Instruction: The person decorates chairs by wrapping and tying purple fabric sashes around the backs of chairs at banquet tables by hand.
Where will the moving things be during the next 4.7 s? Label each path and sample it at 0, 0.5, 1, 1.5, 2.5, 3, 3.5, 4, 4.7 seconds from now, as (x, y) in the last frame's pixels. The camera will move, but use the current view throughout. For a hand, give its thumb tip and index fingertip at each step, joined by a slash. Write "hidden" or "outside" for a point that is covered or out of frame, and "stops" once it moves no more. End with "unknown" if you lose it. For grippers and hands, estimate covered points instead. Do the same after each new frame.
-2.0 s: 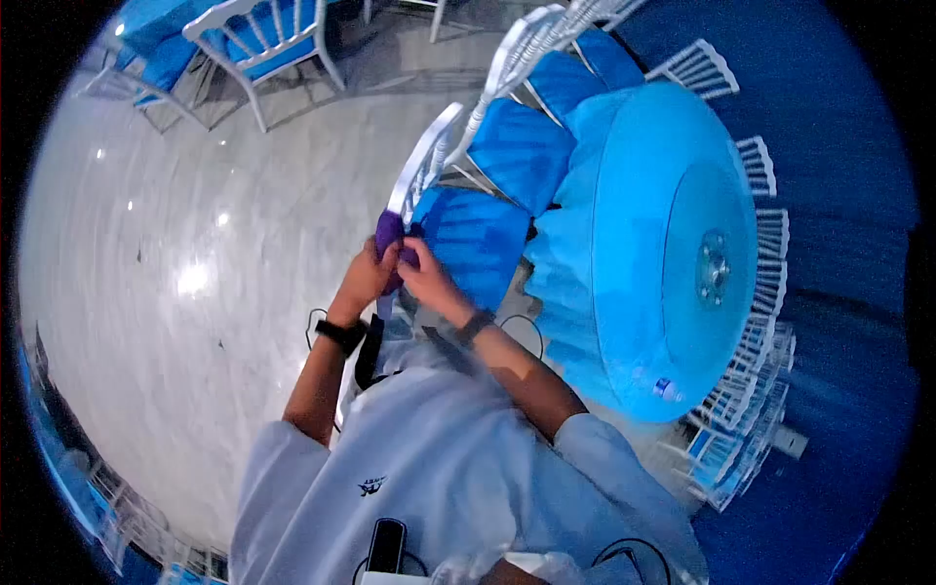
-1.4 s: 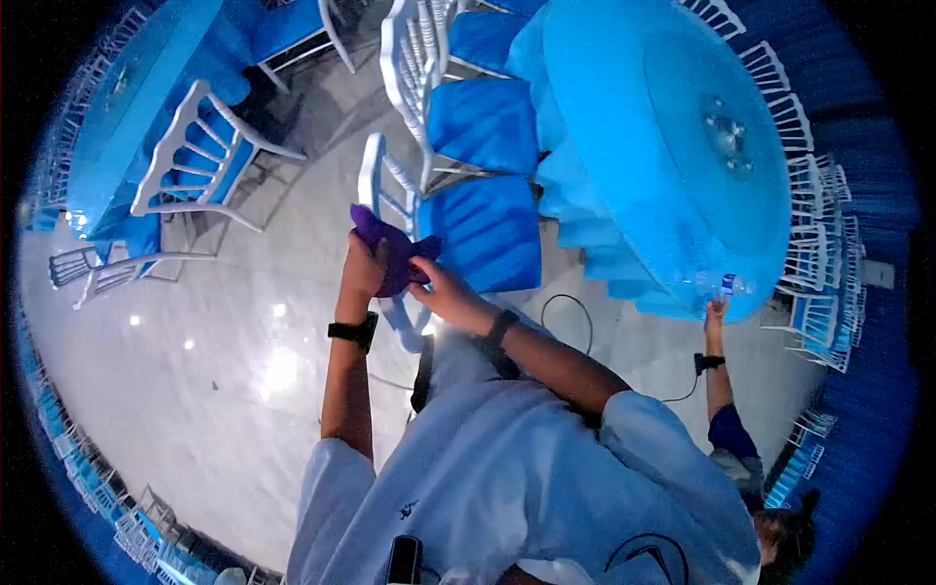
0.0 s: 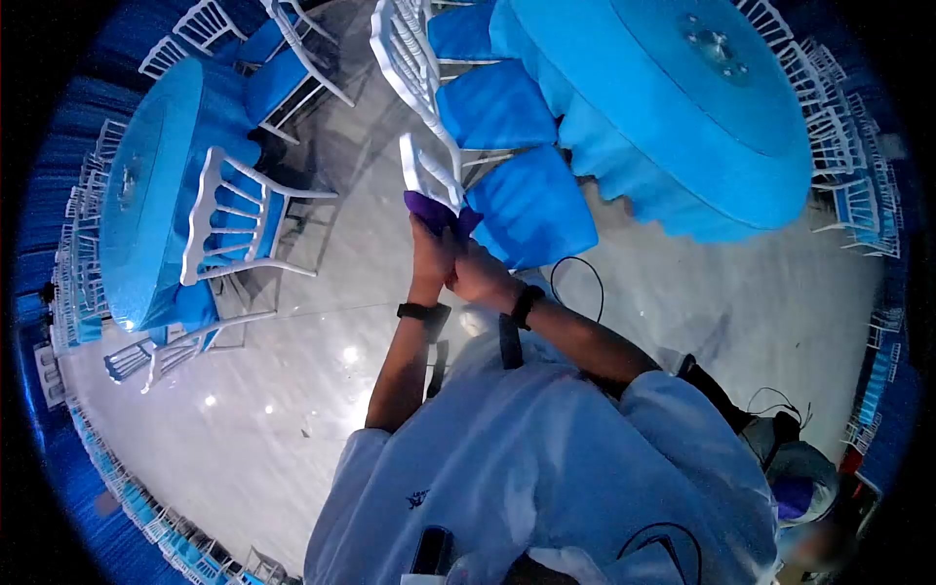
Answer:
purple cloth: (442, 216) (472, 266) (445, 213) (479, 279) (473, 265) (437, 208) (482, 270) (438, 201) (488, 274)
left hand: (448, 224)/(433, 210) (477, 274)/(440, 247) (443, 225)/(422, 185) (483, 280)/(472, 275) (467, 263)/(461, 253) (436, 192)/(432, 190) (484, 267)/(476, 261) (439, 183)/(440, 182) (484, 275)/(482, 269)
right hand: (447, 277)/(444, 243) (475, 321)/(484, 291) (452, 274)/(455, 256) (494, 314)/(508, 310) (465, 294)/(491, 280) (424, 236)/(463, 234) (488, 278)/(498, 281) (436, 222)/(456, 225) (491, 286)/(508, 290)

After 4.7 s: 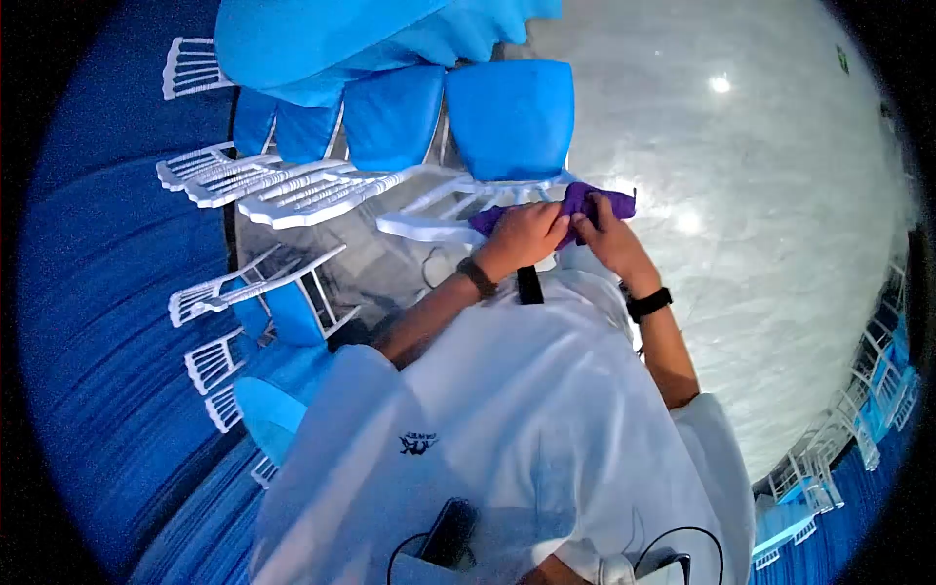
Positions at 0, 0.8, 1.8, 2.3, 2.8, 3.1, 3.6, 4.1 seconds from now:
purple cloth: (565, 211) (383, 235) (430, 254) (310, 244) (360, 237) (361, 229) (308, 237) (262, 215)
left hand: (563, 217)/(555, 214) (365, 249)/(366, 239) (381, 269)/(383, 257) (311, 261)/(309, 256) (373, 256)/(379, 251) (359, 244)/(367, 240) (310, 248)/(319, 246) (251, 225)/(256, 219)
right hand: (579, 215)/(591, 196) (406, 245)/(411, 202) (474, 251)/(480, 236) (292, 218)/(292, 198) (332, 227)/(314, 199) (361, 215)/(345, 197) (301, 221)/(279, 200) (264, 207)/(255, 187)

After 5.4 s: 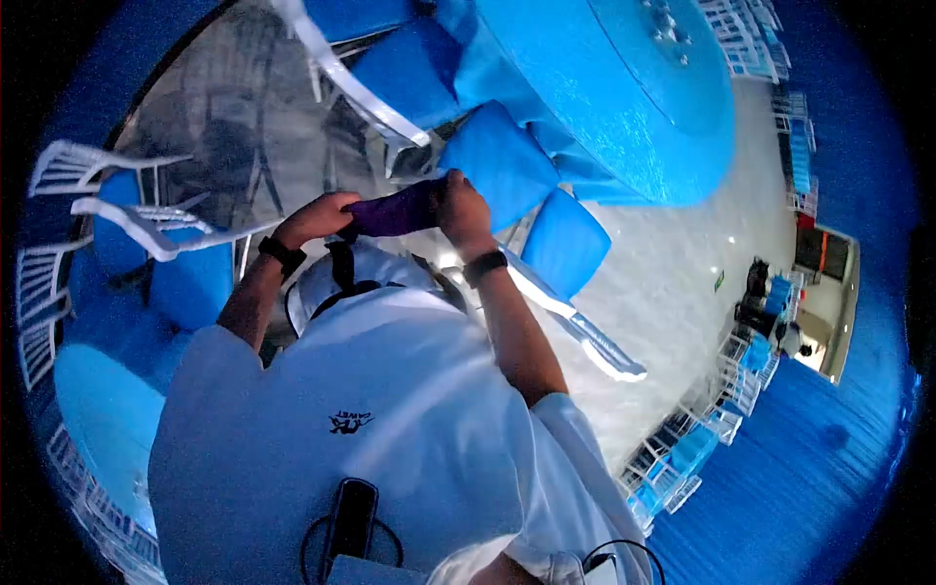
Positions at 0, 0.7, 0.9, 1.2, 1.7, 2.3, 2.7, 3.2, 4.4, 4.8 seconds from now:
purple cloth: (398, 212) (385, 191) (398, 200) (465, 240) (428, 188) (562, 327) (606, 374) (605, 382) (676, 402) (691, 416)
left hand: (349, 216)/(361, 210) (336, 181)/(341, 172) (361, 176)/(370, 161) (462, 197)/(464, 185) (425, 161)/(419, 148) (565, 316)/(570, 302) (580, 361)/(589, 335) (623, 378)/(616, 366) (685, 394)/(678, 396) (692, 409)/(690, 405)
right hand: (432, 195)/(452, 179) (443, 198)/(454, 183) (452, 212)/(458, 198) (492, 271)/(510, 253) (447, 220)/(464, 200) (563, 346)/(572, 339) (600, 385)/(605, 386) (612, 389)/(611, 388) (691, 407)/(682, 404) (698, 427)/(694, 425)

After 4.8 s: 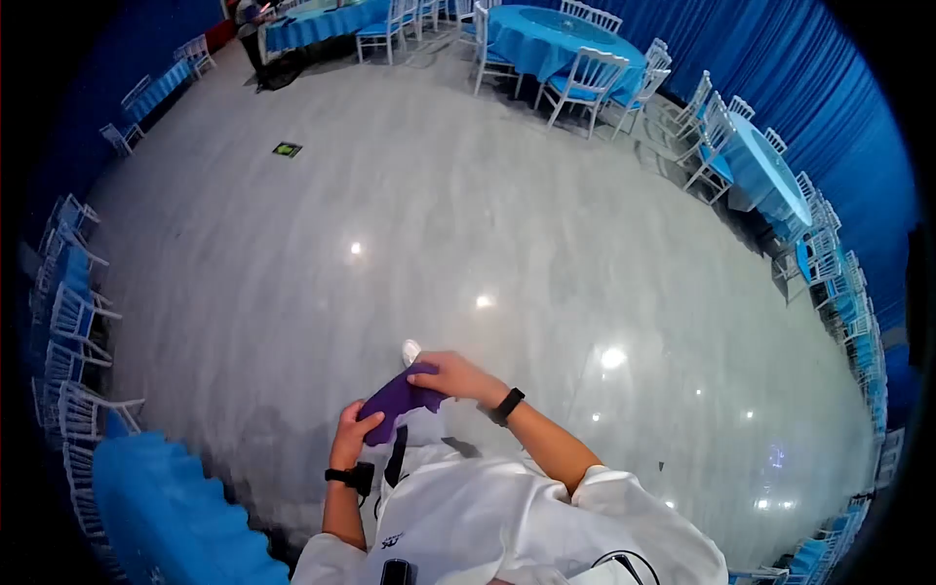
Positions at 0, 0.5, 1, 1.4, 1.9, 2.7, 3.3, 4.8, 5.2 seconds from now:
purple cloth: (399, 399) (441, 208) (501, 111) (500, 67) (519, 40) (499, 18) (478, 13) (474, 10) (476, 5)
left hand: (381, 415)/(379, 410) (412, 201)/(414, 192) (483, 88)/(489, 79) (479, 57)/(484, 50) (498, 30)/(503, 29) (481, 9)/(482, 11) (471, 9)/(471, 14) (477, 11)/(475, 12) (477, 5)/(473, 7)
right hand: (413, 373)/(418, 369) (472, 216)/(481, 220) (523, 130)/(532, 135) (523, 74)/(522, 80) (537, 47)/(535, 46) (514, 22)/(514, 20) (481, 9)/(484, 9) (470, 8)/(472, 7) (471, 8)/(472, 6)

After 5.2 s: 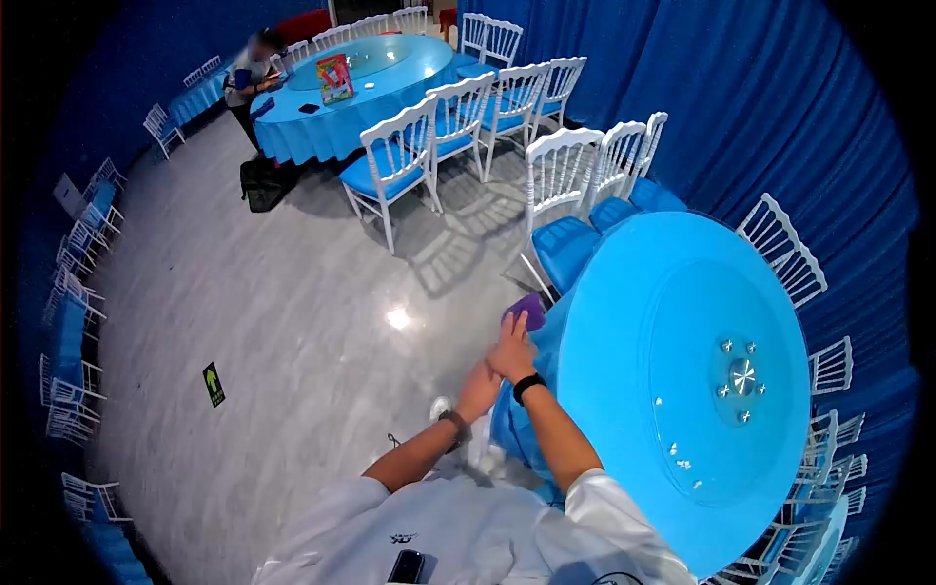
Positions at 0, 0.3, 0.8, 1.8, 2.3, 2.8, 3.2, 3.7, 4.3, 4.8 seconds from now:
purple cloth: (518, 332) (506, 357) (503, 358) (493, 390) (491, 401) (492, 373) (491, 378) (487, 408) (493, 373) (494, 366)
left hand: (504, 368)/(496, 357) (492, 425)/(481, 402) (498, 411)/(485, 389) (484, 455)/(477, 433) (495, 456)/(485, 426) (498, 397)/(484, 381) (493, 406)/(482, 385) (489, 459)/(476, 436) (494, 399)/(481, 376) (492, 399)/(482, 377)
right hand: (492, 347)/(511, 317) (477, 382)/(496, 349) (478, 364)/(498, 333) (470, 397)/(481, 364) (465, 409)/(476, 378) (487, 329)/(514, 308) (495, 325)/(516, 300) (476, 387)/(492, 353) (489, 332)/(513, 305) (505, 320)/(522, 298)

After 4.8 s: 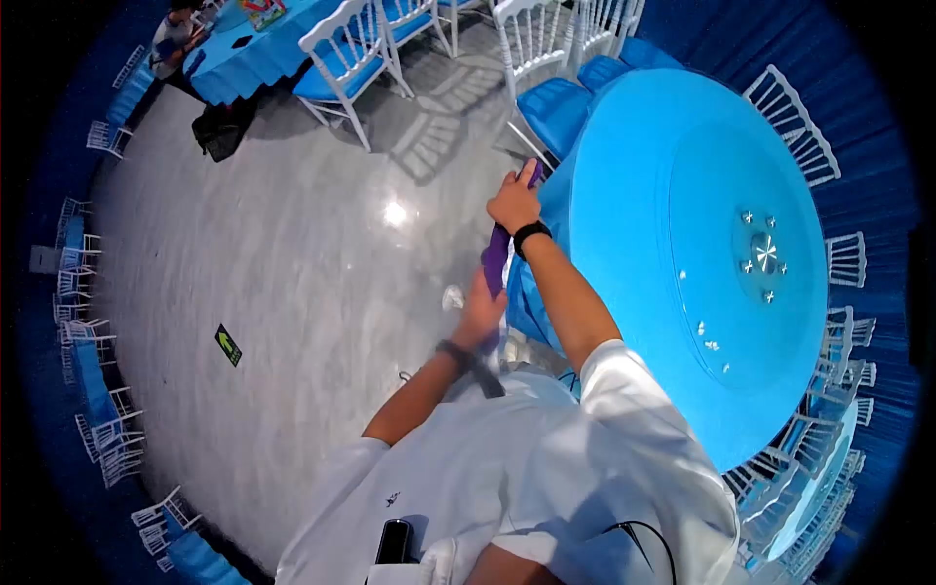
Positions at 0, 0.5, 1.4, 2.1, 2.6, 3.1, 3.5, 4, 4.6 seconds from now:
purple cloth: (497, 252) (491, 298) (499, 236) (491, 302) (484, 279) (476, 365) (303, 359) (181, 431) (160, 412)
left hand: (501, 290)/(485, 267) (503, 343)/(481, 319) (505, 277)/(484, 247) (503, 354)/(484, 331) (501, 325)/(479, 308) (448, 363)/(458, 361) (278, 387)/(276, 368) (192, 473)/(194, 448) (174, 432)/(175, 420)
right hand: (501, 197)/(516, 169) (481, 253)/(491, 219) (502, 197)/(513, 169) (480, 263)/(486, 229) (482, 246)/(495, 220) (485, 342)/(489, 304) (351, 344)/(359, 345) (190, 404)/(202, 416) (158, 441)/(164, 436)

